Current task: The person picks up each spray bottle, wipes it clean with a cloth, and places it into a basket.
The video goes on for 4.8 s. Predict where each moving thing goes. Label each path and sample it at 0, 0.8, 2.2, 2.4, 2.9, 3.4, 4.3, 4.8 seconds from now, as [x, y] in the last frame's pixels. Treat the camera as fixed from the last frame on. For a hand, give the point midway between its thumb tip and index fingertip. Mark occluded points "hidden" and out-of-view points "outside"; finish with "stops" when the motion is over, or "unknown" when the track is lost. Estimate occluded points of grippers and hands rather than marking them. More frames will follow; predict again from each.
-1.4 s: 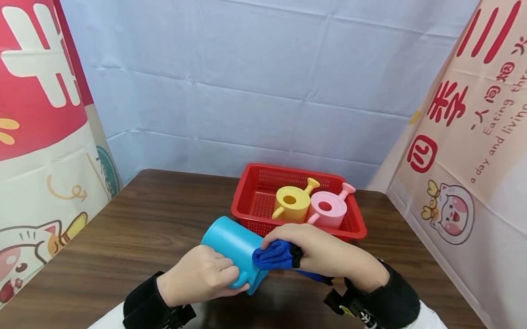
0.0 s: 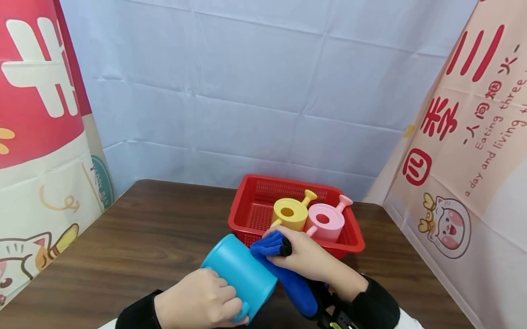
blue watering can: [240, 274] [256, 290] [254, 287] [258, 292] [241, 282] [232, 265] stops
blue cleaning cloth: [285, 271] [272, 262] [283, 272] [277, 265] [283, 275] [278, 244] [270, 256] [275, 240]
left hand: [243, 322] outside outside outside outside [216, 275] [216, 275] [204, 265]
right hand: [270, 248] [258, 238] [266, 245] [261, 240] [268, 244] [282, 235] [268, 239] [279, 231]

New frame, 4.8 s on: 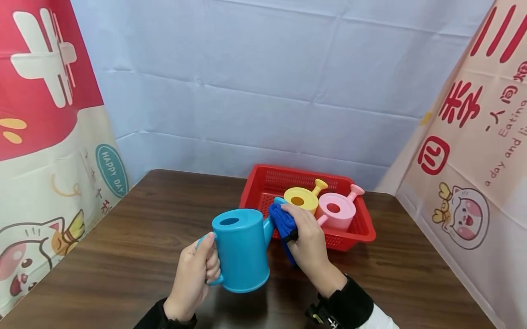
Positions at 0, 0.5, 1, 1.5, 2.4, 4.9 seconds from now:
blue watering can: [241, 250] [239, 247] [241, 251] [236, 245] [244, 253] [234, 266]
blue cleaning cloth: [284, 228] [277, 249] [283, 238] [280, 254] [279, 248] [310, 235]
right hand: [289, 220] [280, 235] [284, 229] [281, 246] [281, 239] [323, 207]

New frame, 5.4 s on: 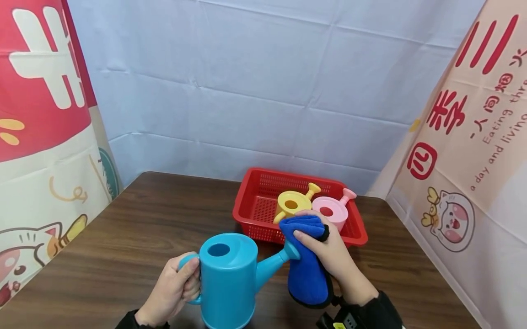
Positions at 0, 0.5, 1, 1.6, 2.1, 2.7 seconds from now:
blue watering can: [229, 281] [234, 277] [240, 277] [258, 188] [265, 185] [268, 197]
blue cleaning cloth: [308, 263] [308, 260] [321, 268] [311, 281] [310, 283] [301, 279]
left hand: [199, 269] [211, 261] [211, 263] [239, 190] [266, 190] [269, 206]
right hand: [302, 222] [312, 219] [323, 223] [309, 246] [309, 256] [304, 244]

